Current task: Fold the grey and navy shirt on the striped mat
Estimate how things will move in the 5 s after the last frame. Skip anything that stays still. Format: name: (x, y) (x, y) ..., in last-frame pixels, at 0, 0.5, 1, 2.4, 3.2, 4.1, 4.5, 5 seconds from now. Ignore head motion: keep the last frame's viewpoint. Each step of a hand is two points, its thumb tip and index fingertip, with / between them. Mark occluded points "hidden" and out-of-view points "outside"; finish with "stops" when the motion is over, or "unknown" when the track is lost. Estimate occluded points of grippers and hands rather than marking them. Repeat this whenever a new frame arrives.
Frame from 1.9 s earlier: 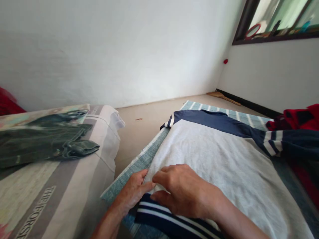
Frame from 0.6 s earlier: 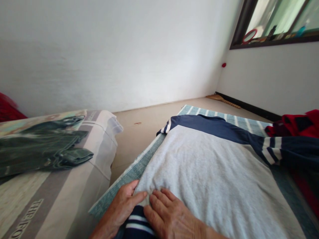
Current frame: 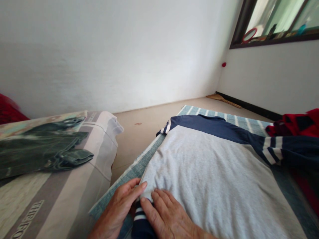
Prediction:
left hand: (147, 183)/(145, 182) (149, 184)/(148, 187) (153, 185)/(153, 183) (186, 189)/(180, 168) (173, 175)/(174, 175) (175, 177)/(174, 181) (169, 172)/(168, 177) (169, 179)/(179, 173)
right hand: outside/(142, 201) (158, 229)/(160, 188) (165, 202)/(159, 181) (180, 171)/(177, 165) (182, 170)/(178, 167) stops

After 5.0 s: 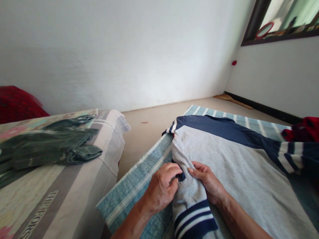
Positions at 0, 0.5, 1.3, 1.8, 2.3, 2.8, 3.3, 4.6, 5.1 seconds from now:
grey and navy shirt: (226, 170) (224, 169) (224, 167) (222, 165) (220, 165) (219, 166) (220, 167) hidden hidden
left hand: (174, 180)/(185, 174) (176, 182)/(181, 181) (175, 185)/(184, 182) (178, 178)/(179, 176) (166, 163)/(163, 162) (155, 176)/(157, 168) (155, 178)/(154, 173) unknown
right hand: (189, 171)/(185, 167) (188, 171)/(185, 169) (188, 171)/(184, 167) (189, 172)/(182, 166) (185, 188)/(173, 176) (187, 169)/(185, 167) (179, 181)/(180, 169) (179, 177)/(179, 168) (179, 177)/(179, 168)

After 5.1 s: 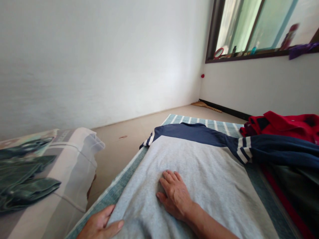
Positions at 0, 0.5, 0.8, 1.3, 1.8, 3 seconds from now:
grey and navy shirt: hidden (193, 177) (193, 177) (195, 178) (198, 181) (199, 183)

